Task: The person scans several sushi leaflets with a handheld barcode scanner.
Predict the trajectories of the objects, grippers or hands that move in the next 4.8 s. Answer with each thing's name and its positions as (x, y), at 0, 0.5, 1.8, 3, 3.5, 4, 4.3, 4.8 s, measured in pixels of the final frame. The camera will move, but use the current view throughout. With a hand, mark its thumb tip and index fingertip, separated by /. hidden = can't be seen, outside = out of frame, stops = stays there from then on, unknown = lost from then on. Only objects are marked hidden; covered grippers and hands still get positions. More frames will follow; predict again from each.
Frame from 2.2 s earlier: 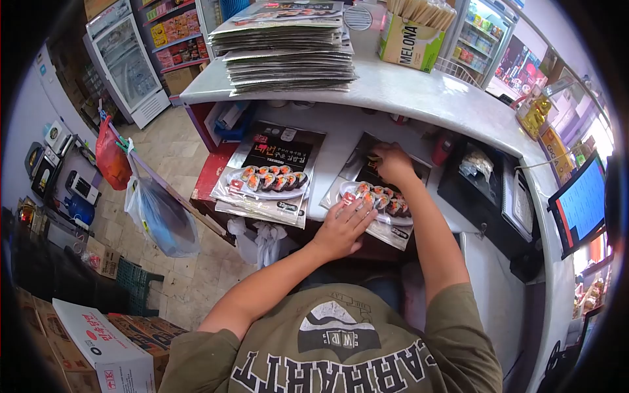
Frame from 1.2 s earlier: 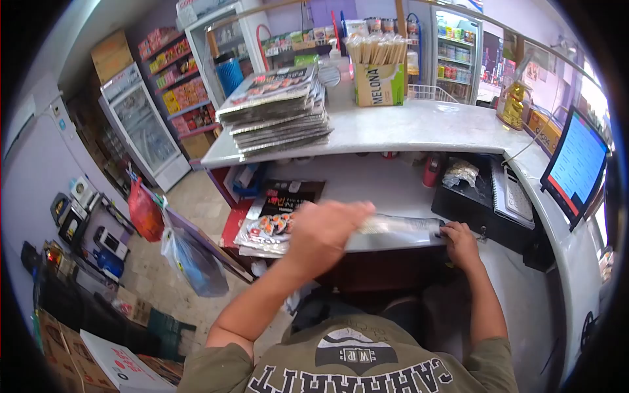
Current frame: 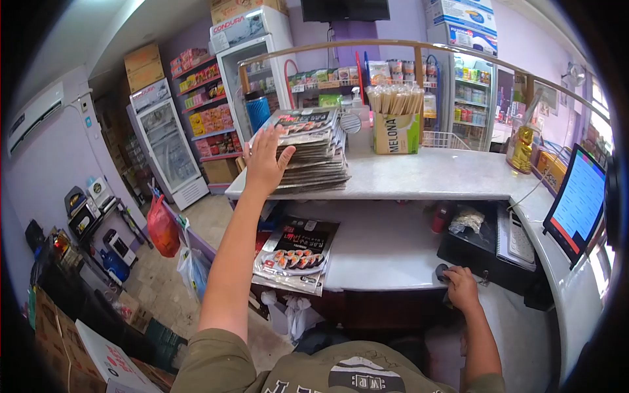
black sushi-print packet: (297, 251) (296, 252) (385, 261) hidden (385, 262) stops
small grey handheld scanner: (443, 272) (443, 272) (420, 256) (375, 231) (348, 263) (410, 249) (416, 260) (388, 284)
left hand: (294, 152)/(280, 129) (305, 291)/(297, 261) (376, 309)/(388, 278) unknown
right hand: (452, 281)/(445, 274) (453, 280)/(446, 272) (430, 267)/(420, 256) (379, 245)/(374, 238) (363, 268)/(351, 263) (417, 259)/(411, 254) (428, 268)/(421, 261) (402, 290)/(392, 286)

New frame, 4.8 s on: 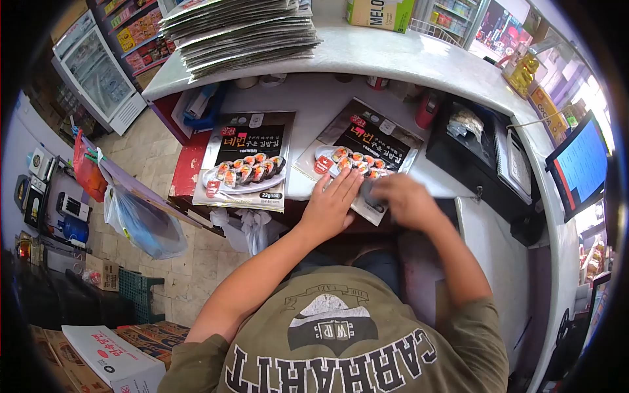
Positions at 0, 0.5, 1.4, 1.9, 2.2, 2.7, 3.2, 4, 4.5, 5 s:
black sushi-print packet: (359, 158) (359, 159) (359, 157) (360, 157) (360, 158) (369, 168) outside outside stops
black sushi-print packet: (246, 159) (246, 159) (246, 159) (246, 159) (246, 159) (246, 159) (246, 159) (250, 154) (273, 133) (343, 155)
small grey handheld scanner: (371, 191) (395, 137) (328, 152) (314, 160) (372, 178) (430, 172) (426, 170) (427, 169) (427, 169) (414, 161)
left hand: (349, 215)/(361, 177) (348, 204)/(359, 177) (346, 205)/(360, 176) (345, 208)/(360, 179) (345, 203)/(361, 177) (356, 194)/(377, 176) outside (277, 213)/(266, 161) (271, 174)/(281, 152) (341, 209)/(345, 171)
right hand: (390, 200)/(377, 194) (400, 147)/(396, 139) (351, 156)/(338, 150) (332, 158)/(317, 155) (391, 182)/(377, 177) (440, 182)/(432, 171) (438, 182)/(431, 173) (439, 180)/(431, 171) (438, 180)/(431, 171) (427, 178)/(418, 159)

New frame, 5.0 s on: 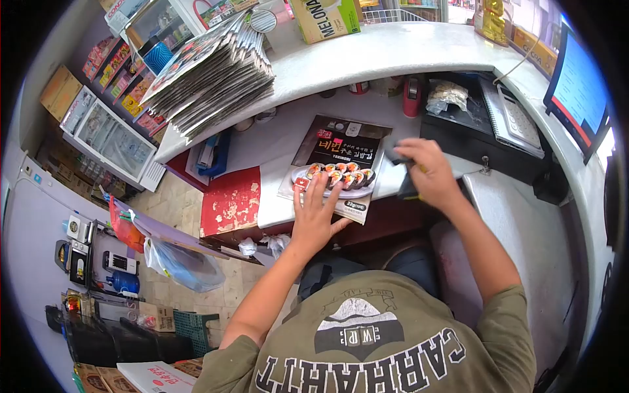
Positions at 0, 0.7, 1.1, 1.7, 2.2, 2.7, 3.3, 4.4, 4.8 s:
black sushi-print packet: (337, 167) (332, 165) (334, 164) (334, 166) (333, 166) (334, 165) (334, 165) (311, 206) (104, 21)
small grey handheld scanner: (396, 154) (307, 158) (280, 186) (332, 147) (374, 147) (342, 196) (287, 184) (402, 159) (411, 155)
left hand: (346, 218)/(337, 183) (338, 217)/(335, 191) (338, 218)/(336, 192) (338, 217)/(338, 193) (336, 217)/(338, 194) (335, 218)/(336, 193) (338, 221)/(338, 195) (291, 236)/(296, 216) (71, 119)/(60, 95)
right hand: (416, 166)/(400, 151) (325, 169)/(315, 161) (298, 184)/(283, 184) (346, 155)/(338, 149) (382, 158)/(376, 148) (364, 200)/(347, 196) (303, 187)/(296, 182) (417, 167)/(406, 157) (426, 166)/(415, 154)

